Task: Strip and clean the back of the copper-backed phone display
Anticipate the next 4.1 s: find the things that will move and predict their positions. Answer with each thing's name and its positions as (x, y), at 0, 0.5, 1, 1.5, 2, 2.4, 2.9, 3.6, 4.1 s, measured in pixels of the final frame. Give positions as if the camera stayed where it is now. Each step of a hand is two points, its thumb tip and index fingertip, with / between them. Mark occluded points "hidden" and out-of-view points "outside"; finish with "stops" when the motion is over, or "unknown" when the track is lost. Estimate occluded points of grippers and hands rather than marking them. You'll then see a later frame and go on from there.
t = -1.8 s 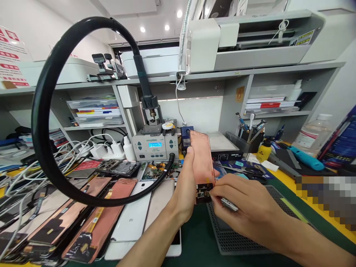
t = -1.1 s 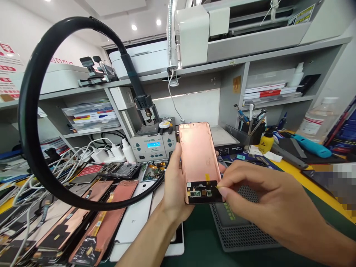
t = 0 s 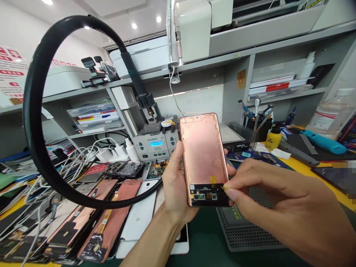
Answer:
copper-backed phone display: (205, 160) (205, 161) (205, 161) (207, 160) (211, 163) (214, 163) (209, 162) (201, 162) (218, 164)
left hand: (181, 141)/(215, 139) (181, 142)/(214, 140) (182, 141)/(218, 141) (183, 141)/(217, 142) (196, 148)/(227, 154) (201, 148)/(219, 144) (198, 148)/(220, 157) (186, 145)/(212, 144) (200, 145)/(234, 157)
right hand: (229, 189)/(231, 198) (230, 193)/(231, 199) (231, 194)/(232, 200) (228, 191)/(225, 195) (223, 188)/(217, 187) (219, 189)/(214, 185) (219, 193)/(211, 186) (221, 200)/(205, 184) (232, 157)/(228, 164)

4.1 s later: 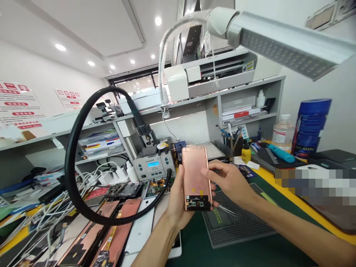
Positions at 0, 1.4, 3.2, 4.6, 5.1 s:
copper-backed phone display: (196, 177) (193, 172) (209, 205) hidden (221, 206)
metal tweezers: (225, 210) (225, 210) hidden (223, 175) (223, 175)
left hand: (183, 165)/(208, 171) (206, 179)/(209, 182) (225, 207)/(223, 201) unknown
right hand: (201, 172)/(203, 177) (205, 172)/(205, 169) unknown

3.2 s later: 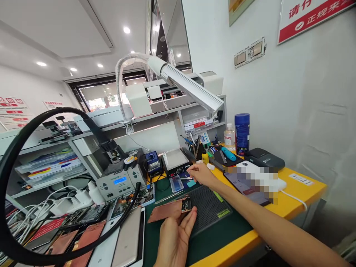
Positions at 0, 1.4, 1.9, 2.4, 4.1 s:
copper-backed phone display: (170, 210) hidden (179, 208) (178, 208) (178, 227)
blue spray can: (242, 136) (243, 138) (243, 137) hidden (246, 206)
blue spray can cap: (242, 119) (243, 120) (242, 120) hidden (233, 162)

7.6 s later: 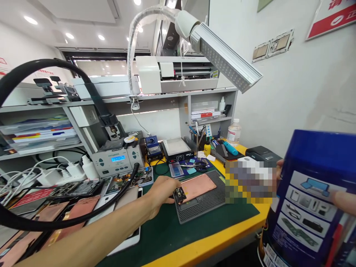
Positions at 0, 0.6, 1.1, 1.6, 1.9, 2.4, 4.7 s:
blue spray can: hidden (206, 195) (148, 176) (143, 176) (147, 176) (151, 174) (150, 178)
blue spray can cap: hidden (214, 145) (146, 147) (140, 145) (142, 145) (143, 146) (141, 150)
left hand: (181, 179)/(181, 182) (155, 149)/(158, 149) (148, 182)/(151, 158) (158, 156)/(155, 148) (160, 158)/(152, 148) (158, 158)/(151, 154) (150, 170)/(144, 167)

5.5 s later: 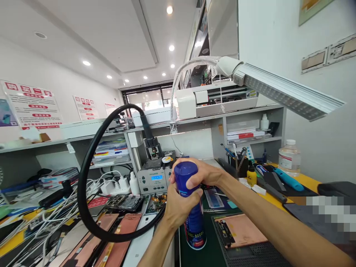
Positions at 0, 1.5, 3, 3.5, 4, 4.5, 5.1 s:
blue spray can: (192, 208) (198, 210) (185, 205) (187, 204) (185, 202) stops
blue spray can cap: (186, 174) (188, 163) (329, 196) (333, 198) stops
blue-handled brush: hidden hidden hidden hidden hidden (236, 153) (228, 155)
left hand: (200, 189)/(194, 179) (210, 195)/(201, 181) (195, 186)/(174, 170) (197, 186)/(175, 166) (194, 183)/(175, 166) stops
right hand: (186, 188)/(174, 174) (181, 162)/(180, 158) (315, 189)/(314, 183) (293, 177)/(293, 174) (258, 163)/(259, 159) (236, 147)/(237, 144) (222, 146)/(224, 142)

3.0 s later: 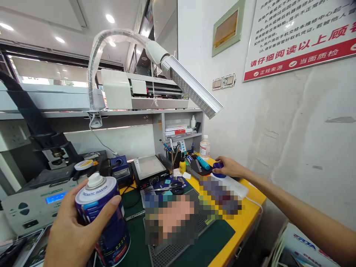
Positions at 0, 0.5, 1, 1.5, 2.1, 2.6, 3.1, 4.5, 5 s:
blue-handled brush: hidden hidden hidden (172, 147) (165, 150) (161, 138) (157, 202) (179, 178) (179, 177)
left hand: (116, 194)/(90, 179) (117, 193)/(88, 173) (114, 190)/(89, 173) (113, 191)/(90, 175) (114, 193)/(90, 174) (113, 192)/(91, 174) (112, 192)/(89, 176) outside/(7, 214) (11, 200)/(12, 197)
right hand: (214, 166)/(214, 162) (205, 160)/(205, 158) (186, 154)/(187, 150) (172, 142)/(173, 138) (160, 141)/(162, 137) (155, 128)/(157, 124) (148, 183)/(146, 179) (154, 180)/(153, 182) (153, 186)/(153, 188)

